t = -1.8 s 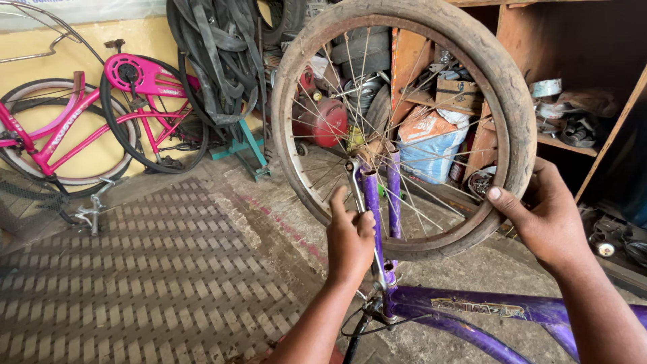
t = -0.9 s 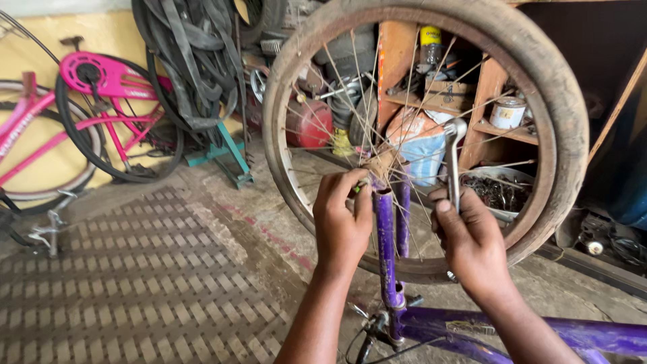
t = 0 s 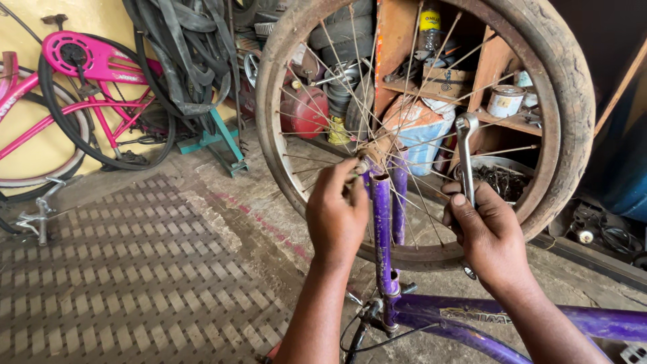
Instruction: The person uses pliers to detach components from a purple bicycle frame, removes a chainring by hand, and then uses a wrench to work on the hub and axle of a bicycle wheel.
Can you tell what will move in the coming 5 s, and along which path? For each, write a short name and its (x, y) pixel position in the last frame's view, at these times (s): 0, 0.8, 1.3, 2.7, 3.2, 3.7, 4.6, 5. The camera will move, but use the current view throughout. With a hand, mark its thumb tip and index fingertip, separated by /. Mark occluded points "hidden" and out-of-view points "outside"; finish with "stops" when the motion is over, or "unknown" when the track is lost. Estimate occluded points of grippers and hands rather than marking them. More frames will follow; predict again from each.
left hand: (359, 177)/(352, 159) (363, 177)/(350, 159) (359, 172)/(356, 158) (357, 174)/(352, 180) (361, 176)/(356, 156) (366, 166)/(355, 164) (369, 170)/(348, 163) (369, 173)/(354, 156)

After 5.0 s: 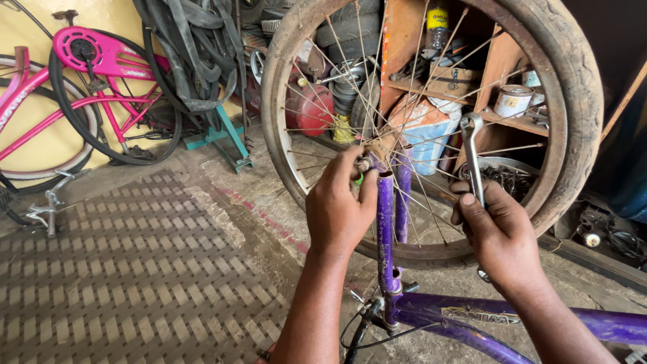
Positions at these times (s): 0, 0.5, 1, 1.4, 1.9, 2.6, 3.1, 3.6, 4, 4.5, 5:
silver ring wrench: (477, 195) (477, 194) (475, 197) (474, 197) (472, 197) (639, 196) (597, 190) (541, 216) (477, 186) (473, 209) (470, 190)
dusty spoked bicycle wheel: (421, 135) (421, 135) (421, 135) (421, 135) (421, 135) (416, 129) (451, 145) (426, 132) (384, 138) (409, 142) (443, 144)
purple bicycle fork: (392, 223) (392, 223) (392, 223) (392, 223) (392, 223) (388, 203) (388, 234) (389, 240) (375, 240) (389, 226) (390, 226)
small metal axle nut: (362, 166) (360, 167) (362, 167) (361, 168) (360, 168) (362, 152) (362, 152) (362, 152) (362, 152) (362, 152) hidden
left hand: (373, 170)/(358, 153) (370, 165)/(356, 169) (373, 167)/(363, 159) (369, 165)/(358, 167) (373, 167)/(357, 164) (405, 179)/(366, 182) (390, 179)/(380, 179) (380, 175)/(374, 181) (359, 170)/(359, 195) (334, 169)/(339, 162) (346, 138)/(357, 157)
right hand: (463, 200)/(454, 195) (463, 200)/(452, 195) (461, 201)/(451, 196) (460, 202)/(451, 198) (459, 203)/(448, 196) outside/(641, 162) (586, 180)/(565, 165) (526, 204)/(518, 202) (474, 191)/(466, 173) (453, 190)/(444, 164) (444, 163)/(442, 150)

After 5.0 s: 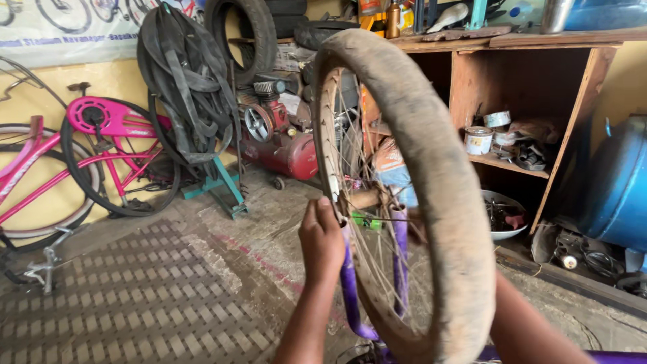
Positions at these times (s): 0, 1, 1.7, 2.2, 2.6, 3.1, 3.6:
silver ring wrench: (434, 236) (426, 204) (424, 216) (424, 207) (430, 220) (427, 218) (418, 215)
dusty spoked bicycle wheel: (402, 200) (417, 198) (405, 200) (379, 208) (344, 222) (331, 212) (319, 211)
purple bicycle fork: (362, 273) (357, 272) (361, 280) (364, 289) (420, 281) (409, 274) (397, 275)
left hand: (324, 198)/(334, 212) (329, 197)/(337, 201) (327, 204)/(335, 209) (327, 211)/(339, 225) (318, 224)/(326, 216) (296, 223)/(311, 220) (289, 218)/(302, 223)
right hand: (407, 214)/(406, 202) (402, 182)/(407, 196) (399, 194)/(404, 193) (400, 199)/(394, 199) (401, 210)/(393, 203) (400, 193)/(394, 188) (394, 200)/(384, 195)

